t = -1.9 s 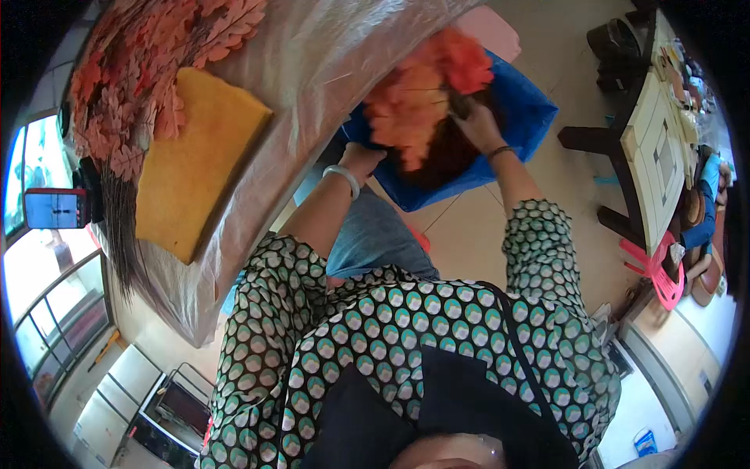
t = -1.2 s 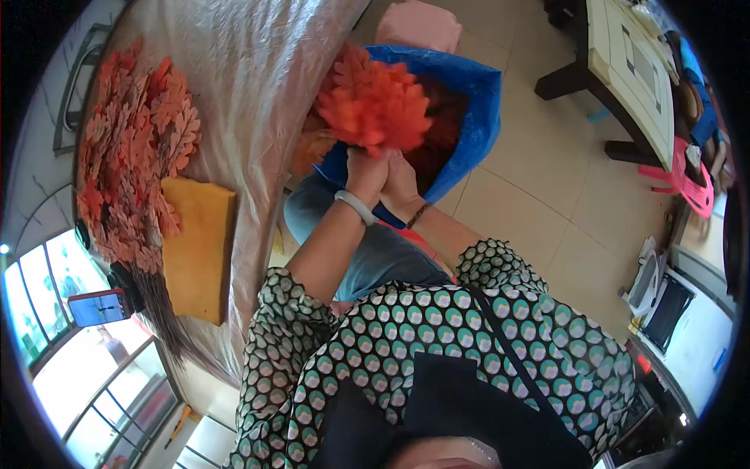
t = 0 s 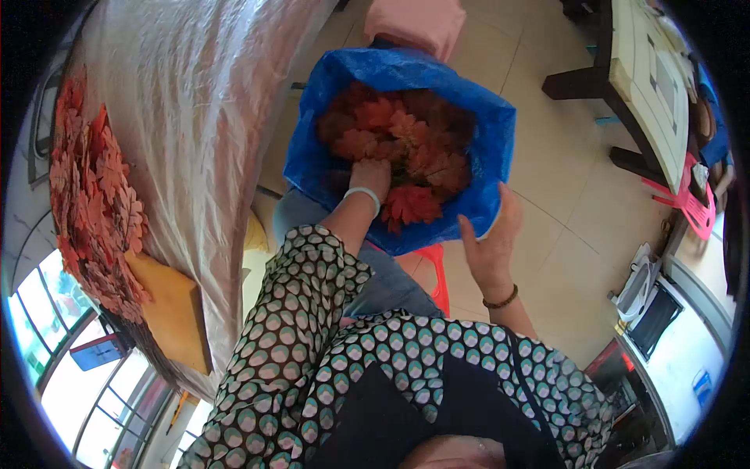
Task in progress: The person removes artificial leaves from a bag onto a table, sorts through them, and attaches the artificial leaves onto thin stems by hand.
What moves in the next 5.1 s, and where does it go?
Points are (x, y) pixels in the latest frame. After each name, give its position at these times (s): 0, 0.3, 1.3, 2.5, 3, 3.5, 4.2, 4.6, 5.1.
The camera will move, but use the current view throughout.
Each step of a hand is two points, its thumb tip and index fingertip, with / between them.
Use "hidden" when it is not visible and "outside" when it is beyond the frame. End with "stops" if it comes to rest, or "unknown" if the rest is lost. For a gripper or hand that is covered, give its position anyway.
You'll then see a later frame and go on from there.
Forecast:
bunch of assembled leaf sprigs: (393, 152) (394, 142) (408, 144) hidden hidden hidden hidden hidden hidden
pile of red-orange artificial leaves: (96, 211) (96, 211) (96, 211) (96, 211) (96, 211) (96, 211) (96, 211) (96, 211) (110, 230)
left hand: (380, 175)/(378, 167) (321, 171)/(298, 157) (320, 227)/(307, 210) (191, 407)/(191, 391) (238, 445)/(237, 437) (230, 430)/(227, 421) (223, 430)/(225, 424) (226, 430)/(226, 425) (217, 413)/(216, 414)
right hand: (465, 211)/(481, 182) (373, 194)/(361, 164) (381, 197)/(380, 160) (158, 397)/(150, 401) (258, 412)/(259, 414) (211, 401)/(213, 403) (162, 331)/(138, 323) (154, 319)/(130, 317) (102, 262)/(72, 263)

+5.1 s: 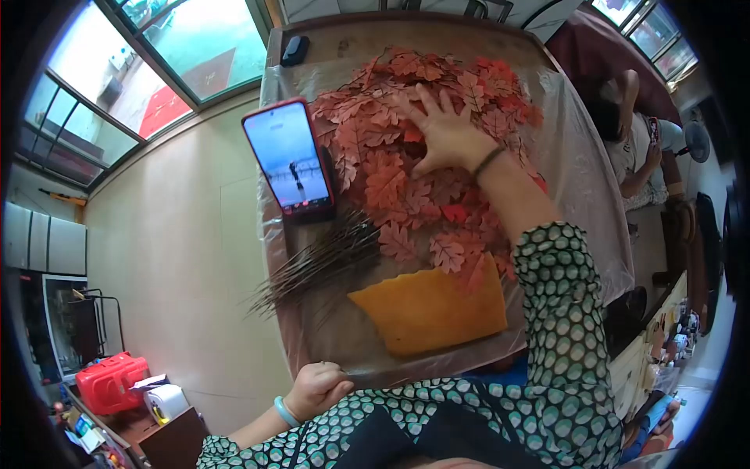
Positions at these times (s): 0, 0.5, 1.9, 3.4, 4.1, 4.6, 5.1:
pile of red-orange artificial leaves: (422, 152) (428, 144) (443, 148) (435, 145) (431, 148) (442, 148) (436, 166)
left hand: (355, 386)/(347, 385) (364, 375)/(353, 375) (499, 89)/(456, 75) (529, 177)/(505, 150) (483, 201)/(469, 178) (444, 117)/(429, 89) (395, 98)/(393, 88)
right hand: (423, 166)/(403, 101) (465, 136)/(450, 117) (486, 67)/(495, 61) (479, 67)/(494, 71) (464, 70)/(460, 77) (536, 149)/(528, 131) (450, 86)/(452, 74)

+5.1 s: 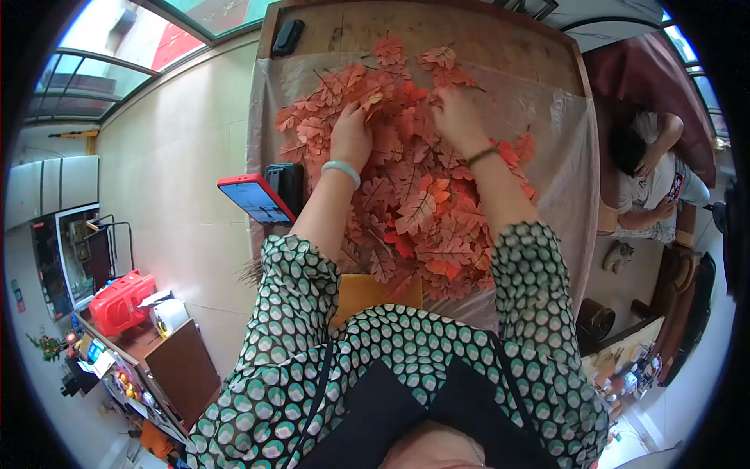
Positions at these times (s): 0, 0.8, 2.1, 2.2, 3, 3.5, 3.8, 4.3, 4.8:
pile of red-orange artificial leaves: (404, 176) (406, 191) (420, 188) (423, 191) (417, 189) (380, 165) (386, 171) (401, 173) (374, 175)
left hand: (366, 121)/(368, 108) (349, 105)/(341, 91) (394, 165)/(405, 149) (399, 159)/(410, 144) (459, 246)/(462, 194) (430, 252)/(429, 193) (363, 104)/(322, 81) (386, 122)/(371, 104) (415, 183)/(408, 147)
right hand: (427, 111)/(437, 95) (465, 150)/(461, 129) (471, 157)/(474, 140) (487, 145)/(490, 128) (512, 212)/(527, 182) (414, 78)/(431, 49) (408, 143)/(409, 110) (416, 64)/(426, 52) (385, 52)/(383, 45)

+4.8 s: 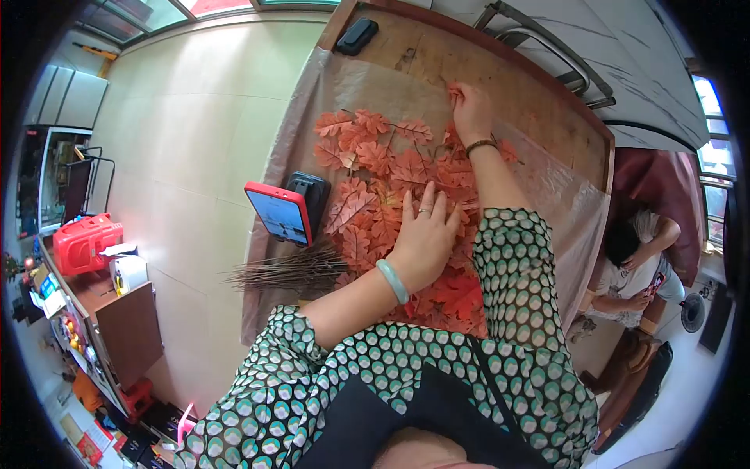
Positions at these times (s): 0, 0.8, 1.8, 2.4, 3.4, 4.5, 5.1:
pile of red-orange artificial leaves: (404, 220) (428, 232) (429, 245) (427, 247) (414, 240) (441, 230) (456, 230)
left hand: (446, 244)/(453, 209) (437, 167)/(416, 149) (445, 196)/(428, 180) (442, 224)/(435, 189) (341, 362)/(338, 349) (317, 310)/(328, 304) (326, 258)/(326, 254)
right hand: (453, 96)/(453, 88) (487, 128)/(499, 125) (433, 142)/(427, 138) (437, 159)/(433, 153) (409, 175)/(404, 162) (441, 283)/(475, 269) (388, 280)/(393, 275)

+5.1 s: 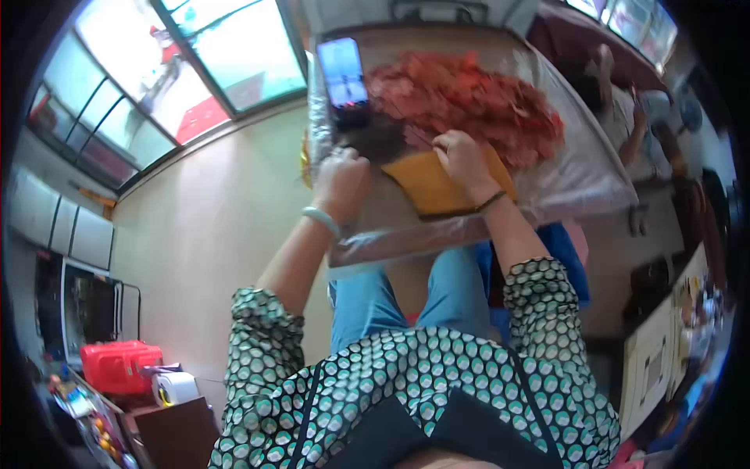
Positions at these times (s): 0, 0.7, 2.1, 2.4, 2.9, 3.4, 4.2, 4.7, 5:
thin brown stem: hidden hidden (412, 168) (411, 153) (421, 132) (424, 134) (422, 135) (426, 135) (430, 133)
orange oak leaf: hidden (451, 116) (458, 79) (469, 85) (470, 82) (455, 83) (431, 67) (444, 82) (452, 81)
left hand: (355, 176)/(354, 174) (360, 170)/(357, 172) (426, 125)/(432, 129) (422, 123)/(430, 125) (421, 131)/(427, 139) (422, 134)/(427, 143) (414, 123)/(422, 130) (430, 133)/(434, 140) (432, 134)/(436, 141)
right hand: (442, 149)/(443, 144) (448, 130)/(448, 131) (437, 106)/(431, 105) (450, 106)/(443, 105) (454, 104)/(448, 104) (446, 111)/(441, 113) (456, 101)/(446, 102) (586, 115)/(570, 105) (543, 171)/(544, 176)

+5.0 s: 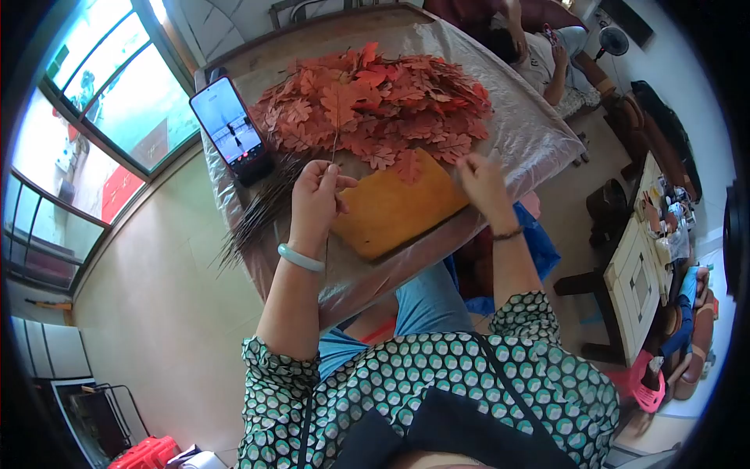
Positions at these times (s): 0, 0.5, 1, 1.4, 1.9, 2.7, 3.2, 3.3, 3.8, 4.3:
thin brown stem: (332, 164) (336, 162) (369, 175) (381, 185) (382, 186) (326, 165) (325, 171) (329, 172) (337, 174) (348, 173)
orange oak leaf: (340, 103) (343, 98) (415, 108) (449, 133) (454, 147) (307, 80) (308, 69) (318, 69) (331, 73) (344, 80)
yellow-orange oak leaf: hidden hidden (438, 143) (413, 137) (411, 141) (292, 108) (290, 103) (297, 103) (308, 106) (319, 111)
bright red maple leaf: (371, 77) (371, 77) (371, 77) (371, 77) (371, 77) (383, 80) (349, 148) (355, 151) (412, 129) (388, 143)
left hand: (333, 165)/(339, 170) (335, 164)/(342, 166) (368, 179)/(372, 179) (382, 191)/(387, 184) (384, 196)/(388, 193) (326, 164)/(336, 157) (322, 163)/(332, 158) (327, 165)/(337, 160) (335, 169)/(342, 168) (347, 177)/(352, 176)
right hand: (460, 161)/(463, 165) (439, 103)/(437, 113) (418, 146)/(414, 145) (391, 165)/(384, 162) (390, 175)/(380, 175) (408, 67)/(409, 61) (371, 171)/(364, 164) (358, 202)/(351, 196) (391, 158)/(383, 160) (363, 157)/(349, 163)

